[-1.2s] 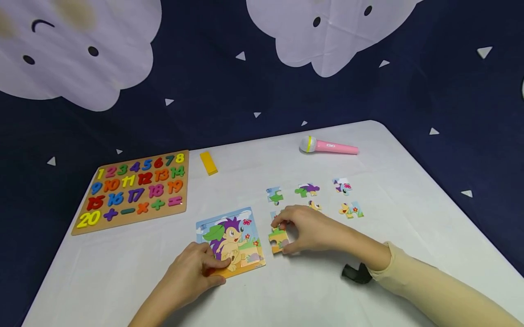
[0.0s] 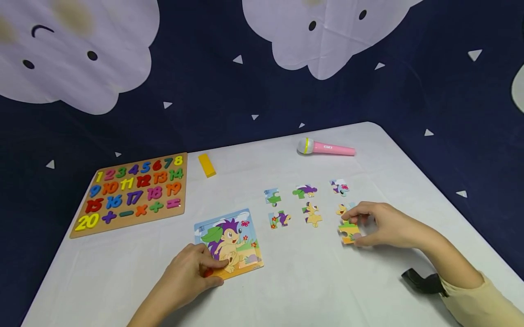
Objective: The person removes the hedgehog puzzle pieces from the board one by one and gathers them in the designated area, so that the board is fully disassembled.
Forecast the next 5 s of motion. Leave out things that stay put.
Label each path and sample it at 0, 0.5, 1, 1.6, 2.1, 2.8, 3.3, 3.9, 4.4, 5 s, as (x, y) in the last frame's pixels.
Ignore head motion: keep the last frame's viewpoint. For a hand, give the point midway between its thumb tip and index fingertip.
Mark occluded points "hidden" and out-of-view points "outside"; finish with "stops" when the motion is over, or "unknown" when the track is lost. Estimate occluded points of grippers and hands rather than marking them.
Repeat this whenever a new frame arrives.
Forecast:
yellow-green corner puzzle piece with gray rock: (350, 233) (357, 237) (357, 237) (361, 239) (361, 239) hidden hidden (362, 238) stops
left hand: (227, 275) (227, 275) (227, 275) (227, 276) (227, 275) (214, 248) (213, 253) (215, 256) stops
right hand: (349, 233) (357, 237) (356, 238) (360, 240) (361, 239) (317, 229) (273, 238) (250, 246) (239, 255) (234, 256)

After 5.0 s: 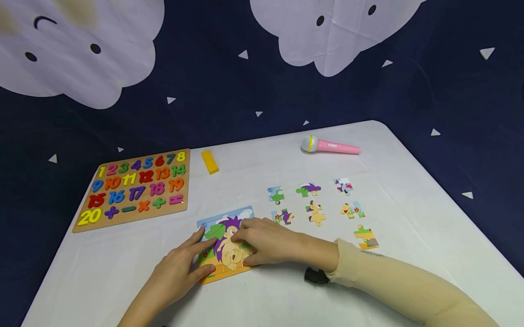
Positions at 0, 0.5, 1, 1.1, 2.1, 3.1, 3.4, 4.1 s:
puzzle piece with hedgehog belly and feet: (232, 259) (232, 259) (233, 259) (232, 259) (232, 259) (237, 257) (247, 251) (283, 242)
right hand: (237, 254) (238, 257) (233, 263) (233, 263) (230, 265) (239, 260) (247, 255) (283, 246)

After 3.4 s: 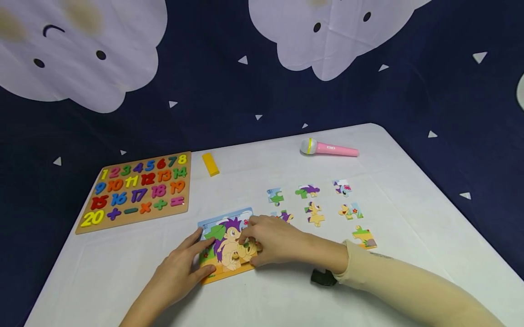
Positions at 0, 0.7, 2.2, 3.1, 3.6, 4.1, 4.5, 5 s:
puzzle piece with hedgehog belly and feet: (246, 252) (282, 242) (322, 240) (320, 240) hidden hidden hidden (324, 238)
left hand: (218, 255) (211, 254) (210, 253) (210, 254) (209, 256) stops
right hand: (247, 255) (283, 246) (323, 243) (315, 242) (275, 239) (244, 243) (227, 249) (216, 255)

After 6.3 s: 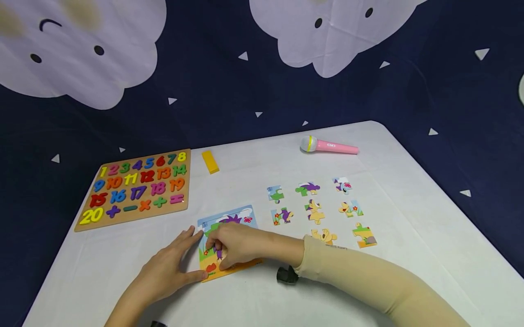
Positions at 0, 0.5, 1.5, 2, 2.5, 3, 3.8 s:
corner puzzle piece with red mushroom and purple spikes: (211, 263) (211, 263) (212, 262) (220, 257) (240, 249) (265, 248) (285, 247)
right hand: (213, 262) (214, 260) (215, 261) (223, 256) (242, 248) (268, 248) (290, 249)

